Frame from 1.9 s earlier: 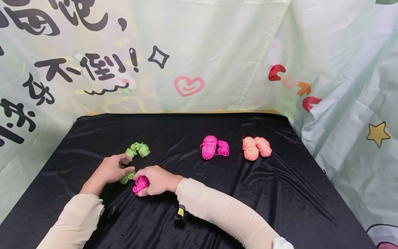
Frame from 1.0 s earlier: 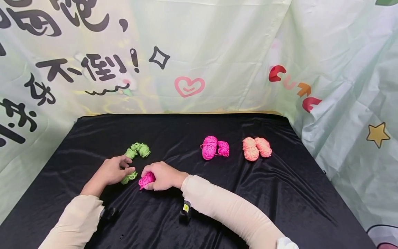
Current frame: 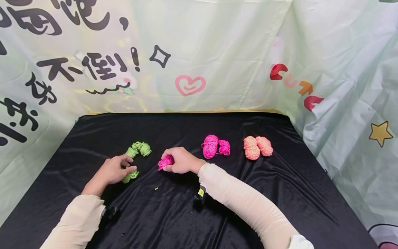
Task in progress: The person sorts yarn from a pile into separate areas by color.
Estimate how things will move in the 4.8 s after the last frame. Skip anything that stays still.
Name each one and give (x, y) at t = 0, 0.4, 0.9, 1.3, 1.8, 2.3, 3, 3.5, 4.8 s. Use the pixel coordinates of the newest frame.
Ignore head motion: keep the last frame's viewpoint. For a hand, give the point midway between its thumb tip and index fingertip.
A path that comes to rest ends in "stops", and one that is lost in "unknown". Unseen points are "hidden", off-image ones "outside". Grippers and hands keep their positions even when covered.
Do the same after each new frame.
small magenta yarn bundle: (167, 163) (174, 157) (183, 150) (188, 146) (194, 146) (196, 148) stops
left hand: (137, 166) (137, 167) (137, 168) (137, 168) (137, 170) (137, 169) (137, 170) (135, 169) (133, 174)
right hand: (166, 166) (173, 160) (183, 153) (188, 148) (195, 148) (199, 150) (198, 150) (193, 146) (151, 146)

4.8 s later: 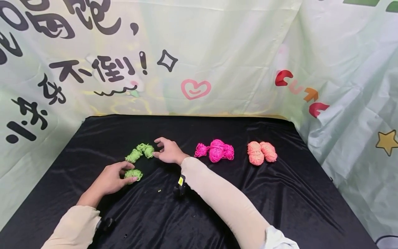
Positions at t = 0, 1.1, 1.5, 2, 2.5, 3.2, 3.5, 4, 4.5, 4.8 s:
green yarn ball with knot: (147, 150) (146, 150) (148, 150) (150, 149) (155, 146) (164, 144) (168, 144) (174, 145) (175, 149) (175, 150)
right hand: (156, 148) (148, 151) (150, 151) (152, 150) (155, 148) (164, 147) (169, 147) (175, 148) (177, 151) (177, 152)

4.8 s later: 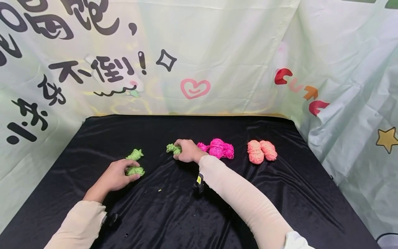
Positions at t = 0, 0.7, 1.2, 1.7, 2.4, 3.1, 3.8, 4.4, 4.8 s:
oblong green yarn bundle: (135, 171) (144, 163) (152, 158) (158, 153) (164, 152) stops
left hand: (142, 173) (150, 163) (158, 158) (164, 154) (169, 152) stops

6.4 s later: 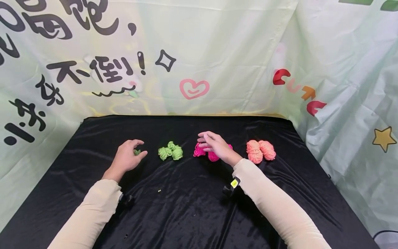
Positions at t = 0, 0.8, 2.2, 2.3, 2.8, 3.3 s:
small green yarn bundle: (136, 153) (135, 155) (152, 149) (152, 149) stops
left hand: (146, 148) (139, 155) (154, 150) (155, 150) stops
right hand: (203, 136) (224, 138) (243, 147) (244, 148) (251, 151) (254, 153)

